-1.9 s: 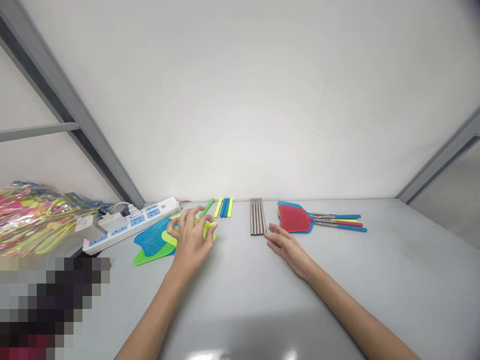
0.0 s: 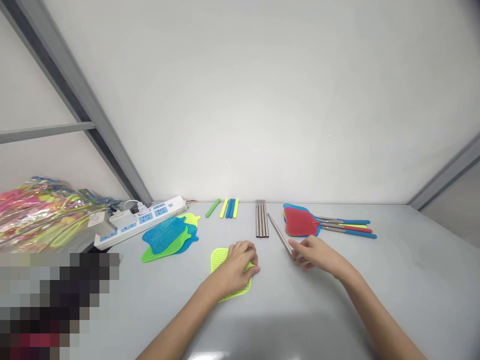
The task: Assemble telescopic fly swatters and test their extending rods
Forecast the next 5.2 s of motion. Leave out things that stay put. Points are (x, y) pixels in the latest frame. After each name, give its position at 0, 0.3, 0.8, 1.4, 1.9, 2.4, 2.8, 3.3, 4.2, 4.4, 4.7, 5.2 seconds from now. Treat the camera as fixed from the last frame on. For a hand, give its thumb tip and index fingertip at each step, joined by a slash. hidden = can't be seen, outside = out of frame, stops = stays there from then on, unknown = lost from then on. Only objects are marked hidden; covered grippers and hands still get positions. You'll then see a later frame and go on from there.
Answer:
telescopic metal rod: (276, 242) (278, 257) (292, 257) (299, 247) (286, 255) (285, 255) (287, 258) (284, 260) (285, 258) (283, 259) (283, 258) (280, 256)

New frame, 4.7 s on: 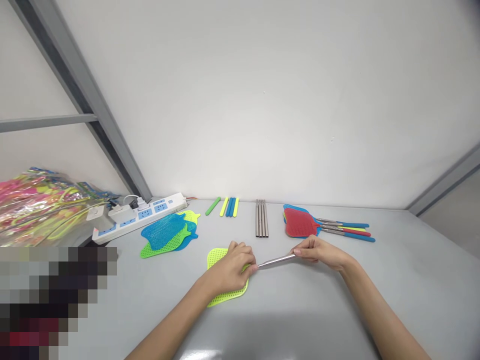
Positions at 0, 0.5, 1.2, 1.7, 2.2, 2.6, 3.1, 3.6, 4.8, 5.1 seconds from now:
neon yellow swatter head: (227, 276) (223, 270) (221, 263) (233, 243) (236, 243) (235, 243) (237, 243) (235, 241) (258, 264) (263, 276)
telescopic metal rod: (283, 258) (279, 255) (278, 256) (284, 245) (286, 246) (283, 250) (285, 251) (282, 250) (311, 240) (316, 249)
left hand: (257, 266)/(252, 274) (251, 259)/(247, 267) (251, 259)/(248, 265) (237, 229)/(226, 218) (239, 231)/(235, 227) (238, 232)/(230, 228) (240, 233)/(232, 230) (238, 230)/(230, 223) (253, 246)/(257, 249) (261, 257)/(262, 256)
right hand: (297, 252)/(296, 262) (292, 248)/(293, 258) (289, 249)/(296, 257) (302, 243)/(306, 250) (302, 247)/(313, 260) (296, 249)/(294, 262) (296, 250)/(295, 262) (294, 249)/(293, 261) (317, 219)/(318, 240) (320, 226)/(327, 246)

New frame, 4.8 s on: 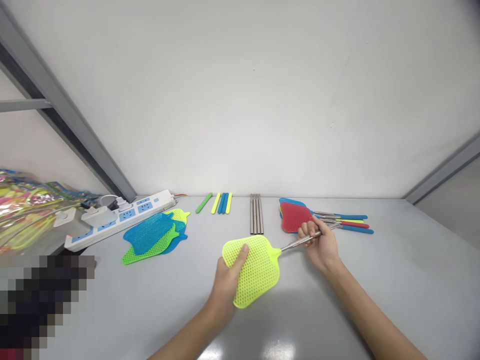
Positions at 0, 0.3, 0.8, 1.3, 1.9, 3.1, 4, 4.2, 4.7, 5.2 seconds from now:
neon yellow swatter head: (252, 268) (258, 280) (257, 284) (255, 284) (255, 283) (254, 273) (249, 277) (248, 273) stops
telescopic metal rod: (309, 238) (314, 247) (312, 252) (310, 255) (310, 255) (308, 246) (305, 251) (307, 250) (308, 247) (304, 247)
left hand: (246, 249)/(251, 251) (255, 260)/(257, 258) (254, 262)/(254, 263) (257, 264)/(256, 261) (255, 262)/(254, 265) (250, 252)/(256, 254) (247, 252)/(254, 256) (247, 250)/(254, 255) (246, 248)/(253, 253) (245, 246)/(253, 252)
right hand: (315, 215)/(317, 238) (319, 223)/(326, 243) (316, 231)/(323, 249) (313, 236)/(318, 251) (312, 236)/(318, 252) (319, 223)/(328, 235) (318, 231)/(324, 247) (321, 230)/(325, 246) (321, 226)/(325, 242) (314, 227)/(319, 240)

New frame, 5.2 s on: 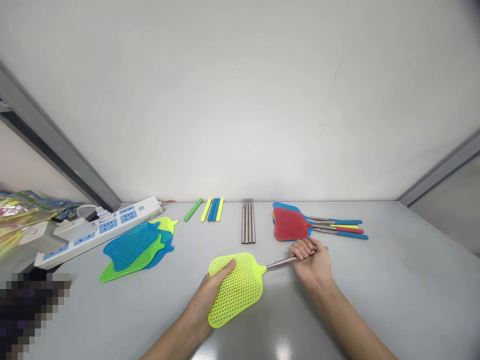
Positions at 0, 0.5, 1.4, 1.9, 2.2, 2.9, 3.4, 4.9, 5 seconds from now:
neon yellow swatter head: (236, 286) (237, 286) (232, 279) (231, 279) (231, 278) (230, 278) (228, 277) (220, 272) (220, 269)
telescopic metal rod: (297, 258) (295, 258) (291, 257) (291, 258) (290, 258) (290, 259) (290, 259) (284, 253) (284, 251)
left hand: (233, 261)/(243, 265) (235, 262)/(242, 265) (237, 254)/(240, 259) (233, 254)/(238, 260) (235, 252)/(238, 256) (234, 254)/(238, 256) (231, 253)/(237, 256) (223, 248)/(230, 251) (224, 248)/(230, 251)
right hand: (308, 237)/(313, 250) (301, 236)/(308, 248) (298, 235)/(304, 247) (299, 237)/(303, 250) (298, 237)/(304, 250) (299, 239)/(304, 250) (296, 241)/(303, 250) (289, 237)/(287, 248) (290, 236)/(287, 248)

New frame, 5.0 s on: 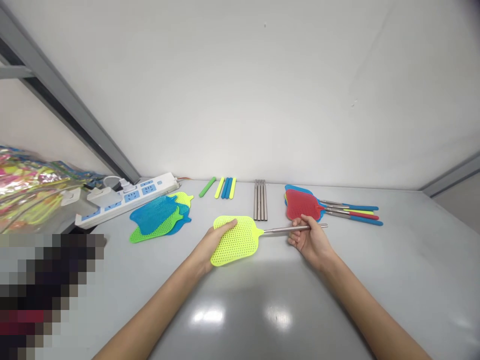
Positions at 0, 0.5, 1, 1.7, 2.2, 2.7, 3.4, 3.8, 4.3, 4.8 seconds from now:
neon yellow swatter head: (235, 239) (235, 236) (238, 235) (207, 243) (207, 243) (207, 243) (195, 256) stops
telescopic metal rod: (295, 229) (293, 229) (290, 231) (263, 240) (258, 240) (258, 240) (255, 237) (256, 233) (257, 231) (259, 233)
neon yellow handle grip: (233, 188) (233, 188) (233, 188) (235, 188) (233, 189) (264, 201) (293, 205) (291, 212) (303, 218) (301, 219)
left hand: (237, 222)/(242, 226) (228, 217)/(226, 213) (235, 218)/(235, 212) (238, 196)/(233, 193) (236, 197)/(230, 199) (260, 214)/(255, 219) (254, 242)/(256, 238) (250, 238)/(254, 237) (251, 238)/(255, 235) (253, 240)/(259, 234)
right hand: (302, 216)/(299, 226) (301, 217)/(298, 225) (298, 218)/(298, 226) (272, 241)/(266, 243) (273, 241)/(260, 247) (276, 236)/(260, 234) (305, 209)/(300, 216) (309, 207)/(302, 209) (318, 208)/(311, 213) (315, 208)/(309, 214)

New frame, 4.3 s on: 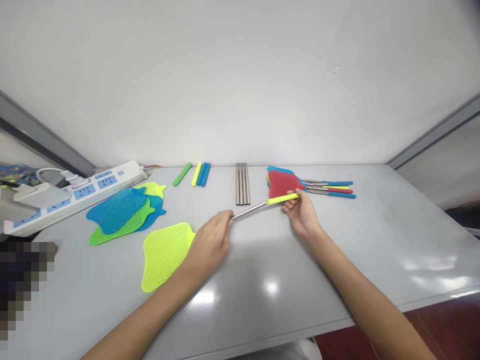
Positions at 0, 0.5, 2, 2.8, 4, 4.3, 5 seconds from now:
neon yellow swatter head: (168, 254) (168, 254) (168, 246) (167, 282) (173, 263) (177, 265) (174, 273)
telescopic metal rod: (237, 216) (239, 217) (242, 232) (243, 247) (243, 244) (246, 242) (247, 246)
neon yellow handle grip: (283, 198) (282, 199) (272, 227) (266, 237) (268, 240) (271, 237) (272, 239)
left hand: (230, 224)/(235, 220) (233, 226)/(240, 218) (243, 236)/(248, 230) (234, 256)/(243, 255) (244, 245)/(236, 254) (243, 246)/(237, 256) (243, 250)/(240, 258)
right hand: (298, 187)/(291, 192) (295, 188)/(289, 194) (273, 199)/(261, 211) (262, 211)/(252, 222) (263, 231)/(263, 247) (269, 241)/(262, 245) (268, 245)/(259, 249)

